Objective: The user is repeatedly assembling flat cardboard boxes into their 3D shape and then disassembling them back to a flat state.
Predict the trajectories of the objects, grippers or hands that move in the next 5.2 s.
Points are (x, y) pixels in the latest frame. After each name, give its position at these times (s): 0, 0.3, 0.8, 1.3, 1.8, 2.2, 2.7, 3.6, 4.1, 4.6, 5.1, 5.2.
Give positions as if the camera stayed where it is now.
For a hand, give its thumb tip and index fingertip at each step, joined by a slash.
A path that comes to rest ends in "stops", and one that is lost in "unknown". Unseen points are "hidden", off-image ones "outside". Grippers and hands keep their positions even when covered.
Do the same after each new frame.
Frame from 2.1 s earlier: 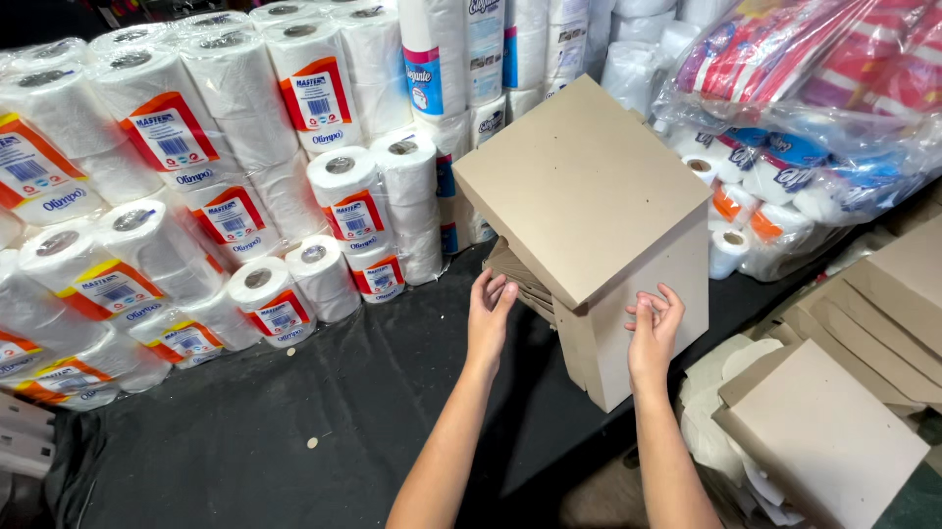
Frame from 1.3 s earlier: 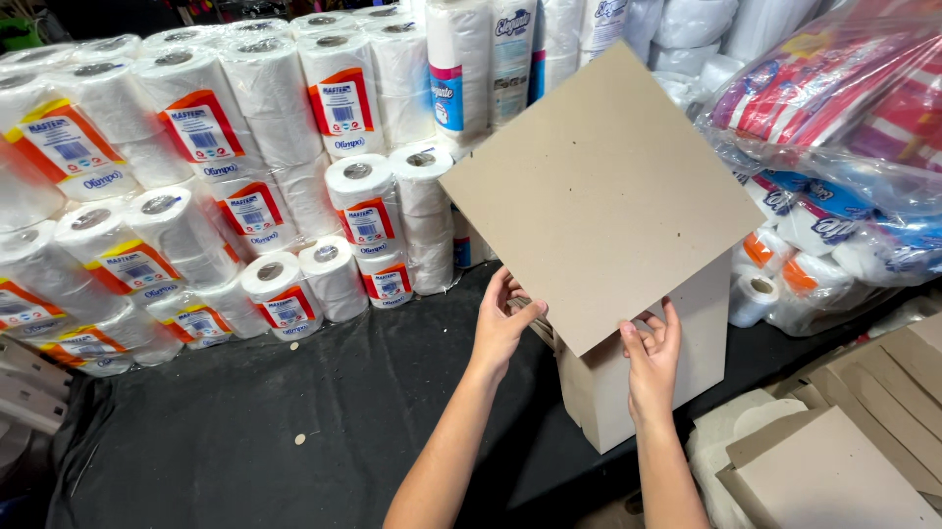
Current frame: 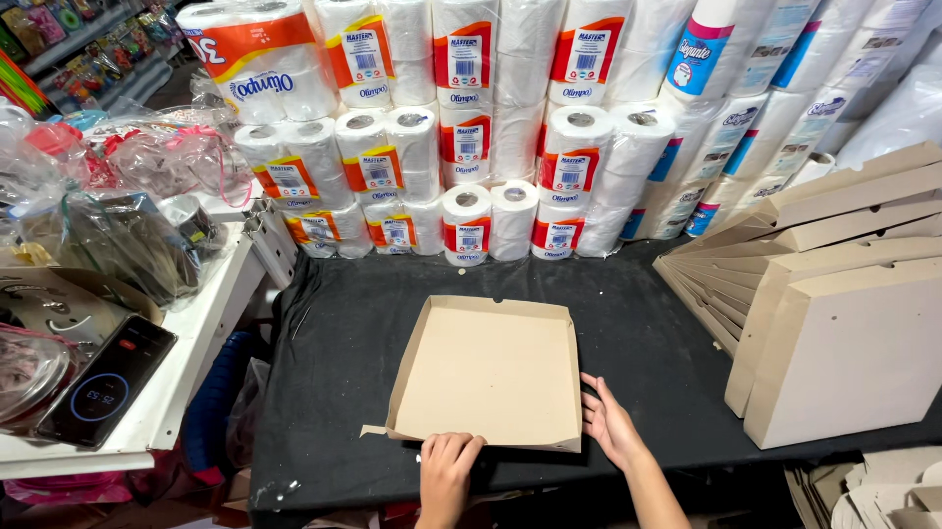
brown cardboard box tray: (487, 372) (494, 369) (498, 369) (497, 366) (526, 364) (529, 360) (517, 378) (517, 346) (504, 339) (487, 359) stops
left hand: (473, 446)/(481, 443) (484, 446)/(495, 438) (562, 445)/(558, 446) (567, 434)/(561, 443) (550, 442)/(538, 432) (467, 453)/(485, 455) (524, 480)/(516, 483) (457, 409)/(444, 409) (514, 421)/(504, 426) (526, 458)/(531, 454) (527, 449)/(530, 443) (527, 448)/(528, 444)
right hand: (601, 379)/(581, 374) (579, 419)/(580, 393) (576, 429)/(582, 394) (578, 429)/(582, 396) (626, 388)/(613, 382) (620, 383)/(641, 360) (565, 434)/(588, 397) (611, 380)/(619, 367) (543, 411)/(563, 387) (554, 421)/(568, 383) (542, 422)/(562, 393) (544, 422)/(563, 392)

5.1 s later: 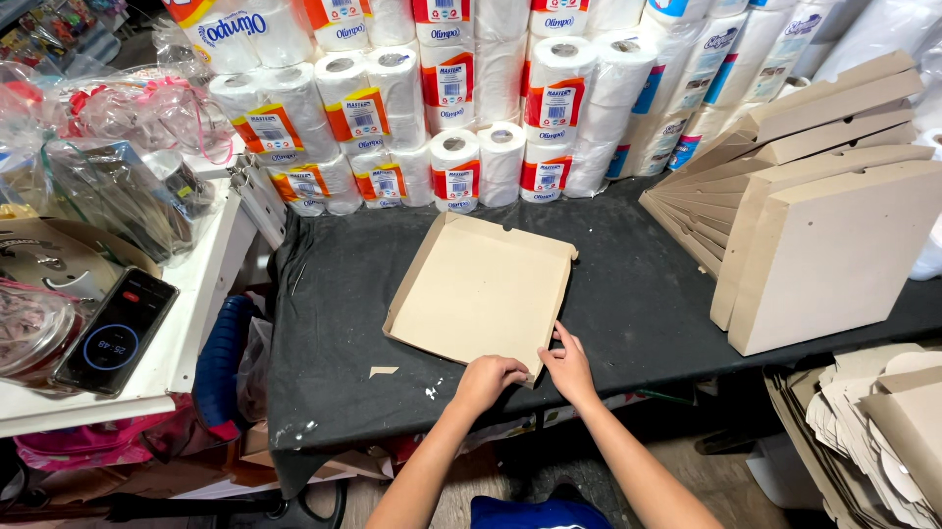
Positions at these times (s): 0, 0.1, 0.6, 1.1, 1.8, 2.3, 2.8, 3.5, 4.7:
brown cardboard box tray: (481, 295) (480, 296) (485, 298) (466, 299) (457, 304) (469, 298) (478, 291) (488, 286) (526, 256)
left hand: (526, 377)/(528, 372) (526, 375)/(526, 372) (504, 377)/(495, 358) (436, 372)/(414, 370) (493, 380)/(490, 382) (518, 381)/(519, 381) (532, 366)/(539, 366) (546, 356)/(540, 357) (412, 363)/(420, 341)
right hand: (538, 351)/(555, 324) (540, 351)/(556, 323) (566, 343)/(569, 328) (563, 330)/(560, 336) (511, 360)/(537, 328) (541, 344)/(553, 309) (550, 333)/(567, 308) (558, 339)/(559, 320) (581, 288)/(585, 261)

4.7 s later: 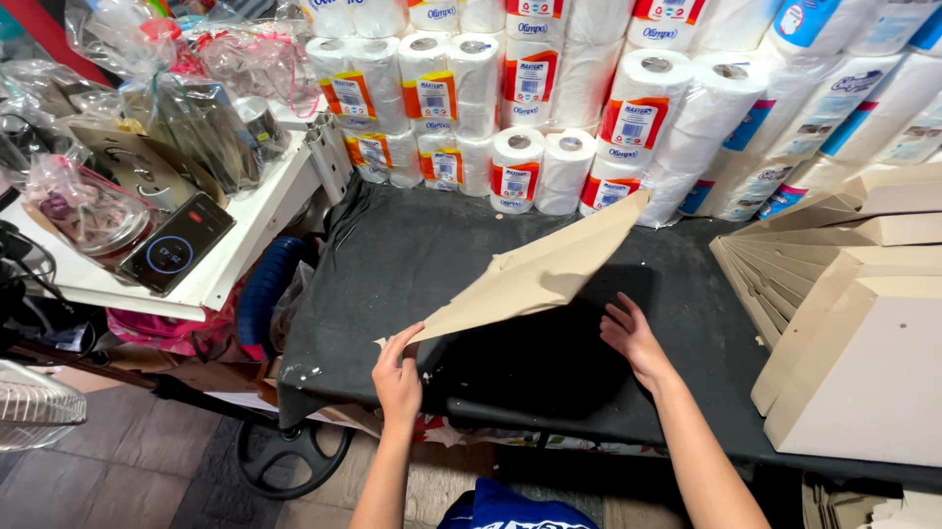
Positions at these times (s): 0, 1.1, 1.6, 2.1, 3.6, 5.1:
brown cardboard box tray: (533, 275) (418, 264) (418, 276) (416, 273) (401, 274) (401, 274)
brown cardboard box tray: (876, 375) (876, 375) (876, 375) (876, 375) (876, 375) (847, 442)
left hand: (412, 346)/(424, 327) (337, 311)/(330, 309) (377, 325)/(364, 304) (389, 336)/(375, 315) (742, 390)/(743, 360) (641, 401)/(643, 390)
right hand: (607, 321)/(623, 295) (495, 313)/(498, 298) (470, 320)/(481, 313) (488, 339)/(494, 326) (858, 440)/(874, 427) (869, 436)/(842, 417)

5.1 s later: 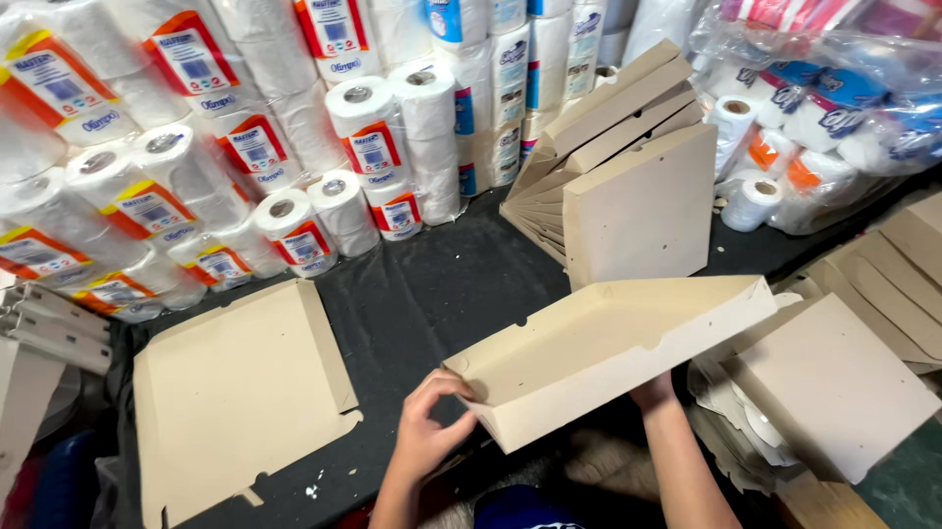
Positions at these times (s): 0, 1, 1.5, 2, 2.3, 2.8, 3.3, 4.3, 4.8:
brown cardboard box tray: (611, 353) (347, 389) (343, 384) (385, 372) (400, 361) (328, 377) (336, 370) stops
left hand: (476, 405)/(470, 397) (442, 439)/(440, 431) (453, 414)/(451, 419) (424, 442)/(415, 430) (373, 458)/(369, 461) (386, 457)/(385, 457) (428, 423)/(432, 414) (405, 431)/(397, 423) (419, 402)/(413, 406)
right hand: (650, 311)/(631, 305) (457, 403)/(458, 377) (451, 391)/(456, 365) (497, 354)/(495, 343) (512, 332)/(510, 324) (475, 338)/(485, 326) (437, 397)/(444, 363) (484, 360)/(478, 347) (462, 375)/(466, 365)

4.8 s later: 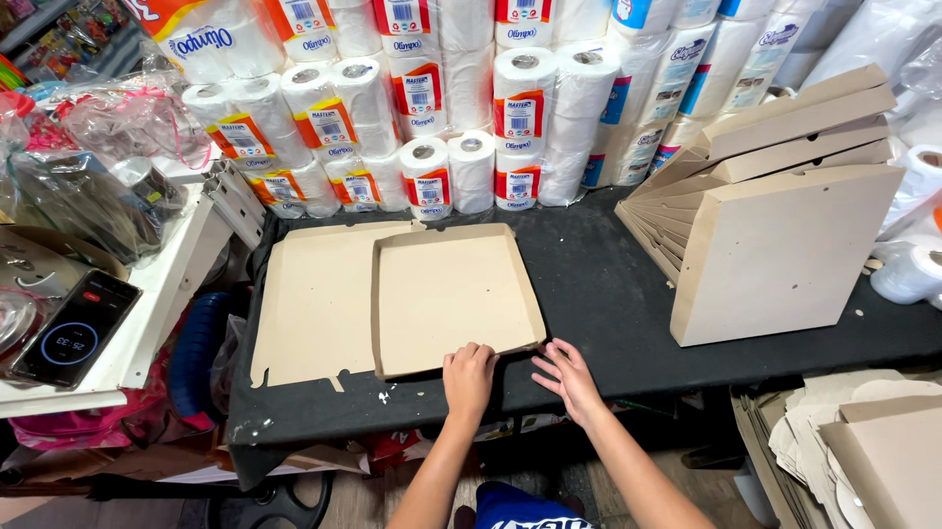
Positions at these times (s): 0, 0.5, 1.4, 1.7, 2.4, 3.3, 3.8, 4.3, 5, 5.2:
brown cardboard box tray: (453, 300) (482, 314) (481, 299) (480, 301) (509, 287) (539, 299) (538, 299) (552, 307) (543, 273) (522, 260)
left hand: (498, 359)/(492, 360) (532, 385)/(530, 349) (507, 385)/(506, 386) (513, 381)/(508, 382) (446, 355)/(439, 356) (505, 386)/(510, 385) (504, 385)/(503, 389) (510, 382)/(506, 382) (449, 355)/(456, 337) (413, 362)/(407, 339)
right hand: (548, 345)/(551, 340) (546, 337)/(552, 340) (520, 370)/(545, 338) (528, 371)/(548, 343) (603, 332)/(609, 329) (537, 371)/(542, 359) (531, 373)/(537, 364) (567, 374)/(571, 368) (528, 375)/(523, 358) (519, 382)/(522, 342)

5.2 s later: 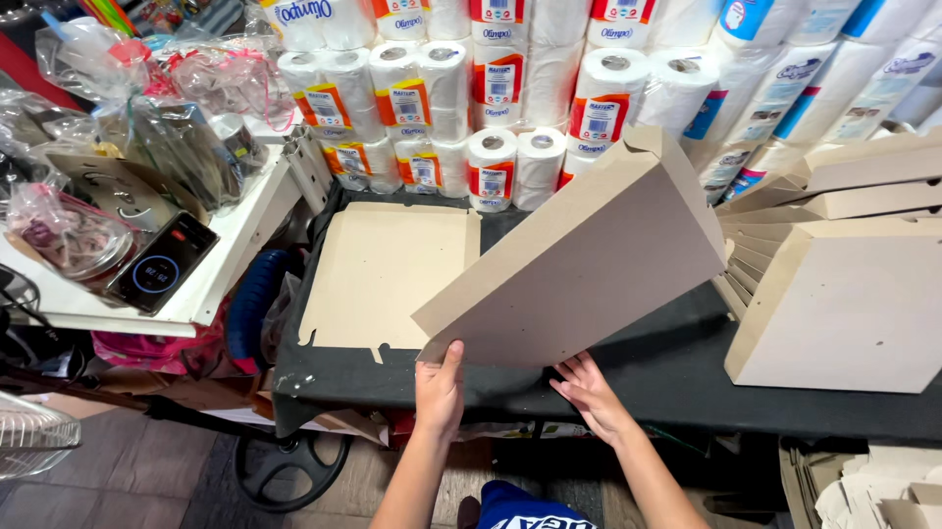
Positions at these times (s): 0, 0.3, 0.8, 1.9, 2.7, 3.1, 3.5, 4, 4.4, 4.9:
brown cardboard box tray: (581, 262) (509, 254) (422, 288) (401, 278) stops
left hand: (460, 344)/(456, 320) (414, 348)/(400, 392) (356, 355)/(320, 347) (326, 330)/(314, 317) (331, 329)/(333, 315) (345, 332)/(343, 315) (466, 350)/(473, 337) (604, 365)/(615, 351) (702, 368)/(702, 337) (762, 364)/(743, 323)
right hand: (558, 383)/(566, 344) (546, 372)/(548, 338) (501, 347)/(511, 329) (450, 321)/(472, 295) (458, 324)/(473, 307) (479, 342)/(485, 324) (542, 362)/(547, 351) (676, 393)/(684, 386) (751, 407)/(764, 400) (768, 412)/(770, 403)

